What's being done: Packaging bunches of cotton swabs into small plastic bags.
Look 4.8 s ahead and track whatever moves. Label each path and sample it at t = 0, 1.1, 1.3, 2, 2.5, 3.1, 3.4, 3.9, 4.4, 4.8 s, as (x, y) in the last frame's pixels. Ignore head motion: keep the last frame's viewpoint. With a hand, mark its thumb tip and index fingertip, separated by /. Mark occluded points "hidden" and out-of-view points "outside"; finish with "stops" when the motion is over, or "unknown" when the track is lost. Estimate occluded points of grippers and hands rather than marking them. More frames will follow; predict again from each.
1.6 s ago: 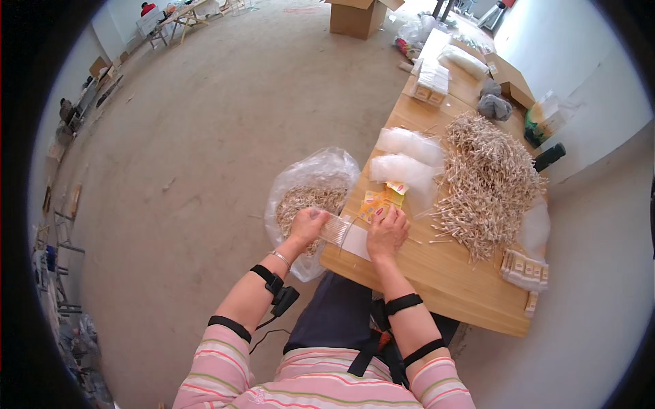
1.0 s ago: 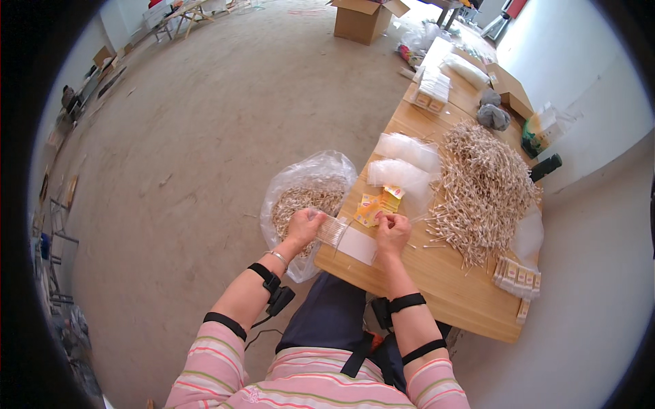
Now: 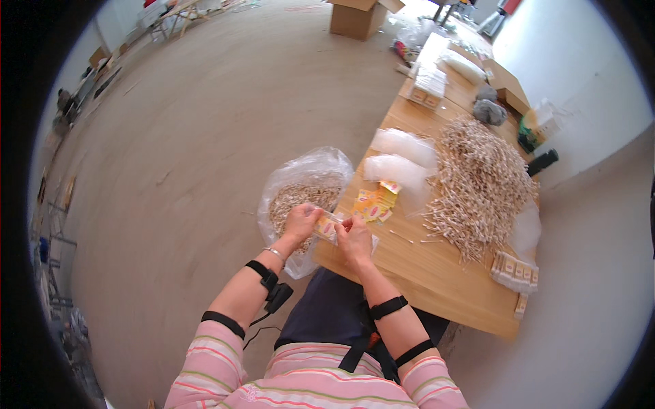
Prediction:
left hand: (322, 211)/(319, 214) (393, 262)/(394, 259) (396, 263)/(396, 260) (395, 263)/(396, 260) (394, 253)/(397, 234) (397, 268)/(402, 260) (399, 262)/(406, 247) (398, 260)/(400, 255) (399, 263)/(403, 244) (399, 260)/(403, 253)
right hand: (338, 227)/(344, 227) (457, 251)/(468, 247) (433, 255)/(442, 251) (423, 250)/(430, 247) (433, 254)/(439, 250) (419, 248)/(425, 241) (406, 256)/(408, 248) (429, 259)/(429, 257) (411, 258)/(412, 249) (428, 260)/(429, 255)

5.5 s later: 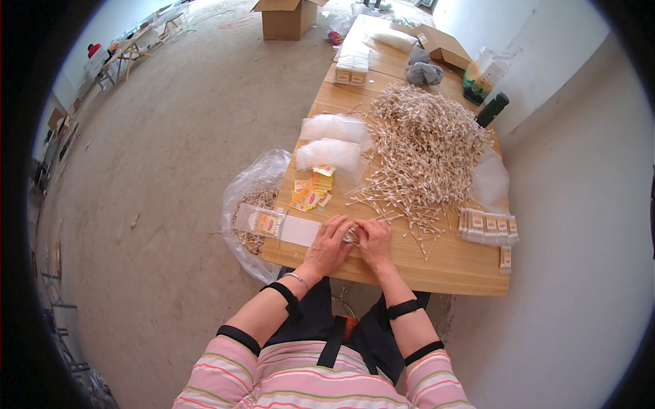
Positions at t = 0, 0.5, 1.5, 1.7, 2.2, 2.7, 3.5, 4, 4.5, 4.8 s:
bunch of cotton swabs: (351, 236) (354, 237) (344, 250) (338, 244) (356, 242) (351, 239) (354, 240) (339, 239) (341, 234) (341, 228)
left hand: (348, 244)/(350, 222) (350, 248)/(351, 227) (333, 231)/(336, 220) (331, 232)/(334, 219) (351, 247)/(351, 224) (350, 245)/(347, 222) (352, 247)/(349, 224) (329, 227)/(333, 215) stops
right hand: (357, 228)/(357, 224) (362, 234)/(361, 226) (328, 274)/(345, 242) (330, 266)/(346, 236) (379, 226)/(383, 214) (359, 232)/(360, 227) (366, 230)/(363, 228) (339, 246)/(354, 224) (332, 246)/(357, 218) (332, 244)/(354, 214)

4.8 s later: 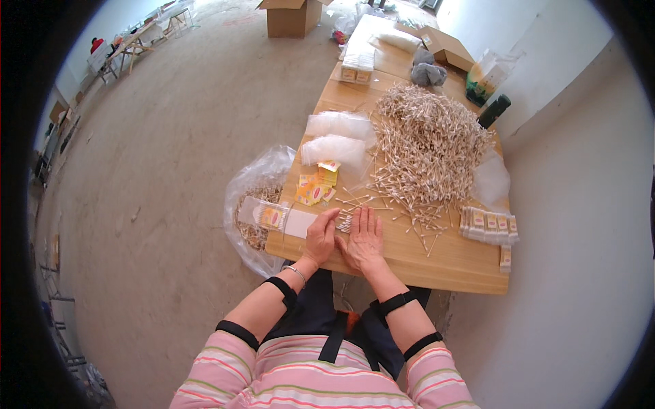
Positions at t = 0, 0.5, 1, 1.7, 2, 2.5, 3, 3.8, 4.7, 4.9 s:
bunch of cotton swabs: (345, 223) (350, 235) (345, 237) (345, 237) (346, 233) (346, 236) (346, 236) (343, 236) stops
left hand: (331, 220)/(336, 209) (329, 218)/(333, 207) (332, 218)/(337, 207) (327, 214)/(336, 205) (322, 211)/(333, 203) (327, 215)/(337, 206) (327, 216)/(334, 205) (328, 216)/(335, 208) (339, 273)/(340, 246) (340, 273)/(341, 246)
right hand: (335, 239)/(358, 210) (360, 234)/(371, 216) (356, 231)/(362, 214) (347, 241)/(360, 218) (347, 243)/(362, 218) (352, 233)/(360, 213) (362, 228)/(367, 214) unknown

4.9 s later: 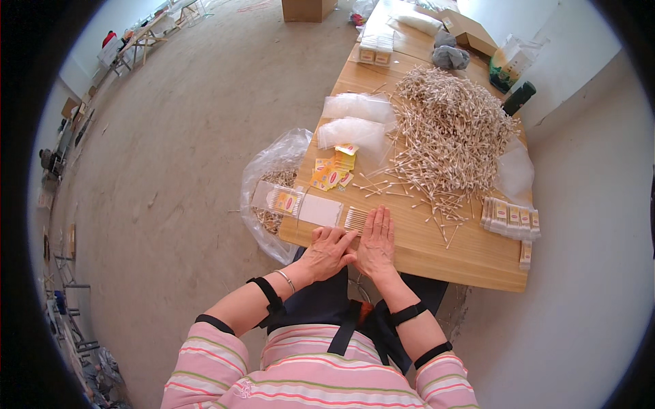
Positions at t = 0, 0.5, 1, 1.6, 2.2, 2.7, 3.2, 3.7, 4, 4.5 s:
bunch of cotton swabs: (357, 220) (358, 217) (358, 218) (359, 218) (359, 221) (355, 221) (333, 210) (319, 206) (308, 204) (299, 201)
left hand: (355, 258)/(357, 230) (357, 251)/(357, 222) (357, 246)/(357, 218) (357, 237)/(356, 214) (352, 232)/(355, 207) (344, 209)/(343, 194) (321, 192)/(329, 185) (298, 186)/(297, 171) (281, 185)/(276, 173) (282, 182)/(292, 180)

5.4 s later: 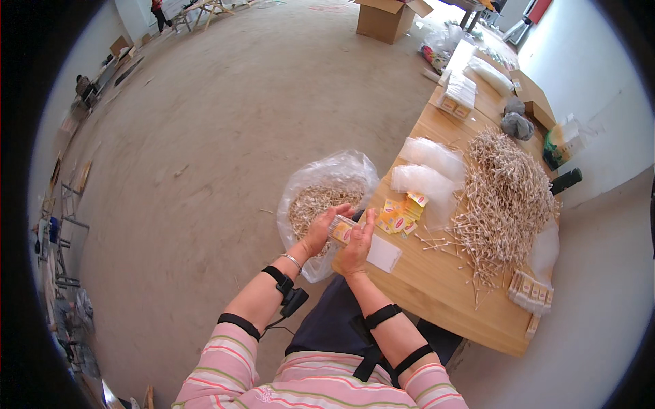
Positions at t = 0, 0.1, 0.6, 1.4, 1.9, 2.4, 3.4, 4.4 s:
left hand: (332, 206)/(349, 206) (335, 208)/(350, 206) (338, 210)/(338, 203) (417, 273)/(419, 268) (419, 275)/(421, 270) (417, 278)/(419, 276) (417, 268)/(417, 262) (419, 284)/(423, 266)
right hand: (357, 226)/(370, 210) (355, 224)/(367, 209) (366, 230)/(371, 212) (421, 276)/(424, 271) (456, 286)/(464, 278) (444, 270)/(446, 265) (444, 269)/(446, 264) (433, 255)/(431, 248)

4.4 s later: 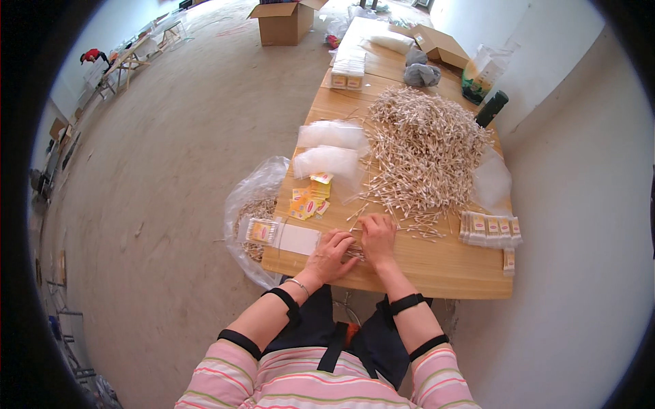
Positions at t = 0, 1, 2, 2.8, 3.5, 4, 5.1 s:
bunch of cotton swabs: (354, 251) (359, 249) (353, 247) (344, 249) (345, 242) (344, 244) (340, 245)
left hand: (357, 259)/(353, 240) (357, 261)/(353, 231) (343, 248)/(345, 225) (334, 236)/(334, 218) (327, 225)/(329, 213) (330, 227)/(334, 216) (324, 226)/(332, 216)
right hand: (364, 227)/(360, 221) (387, 238)/(386, 227) (362, 250)/(364, 247) (338, 263)/(355, 233) (350, 246)/(368, 222) (356, 238)/(364, 220) (333, 264)/(354, 232)

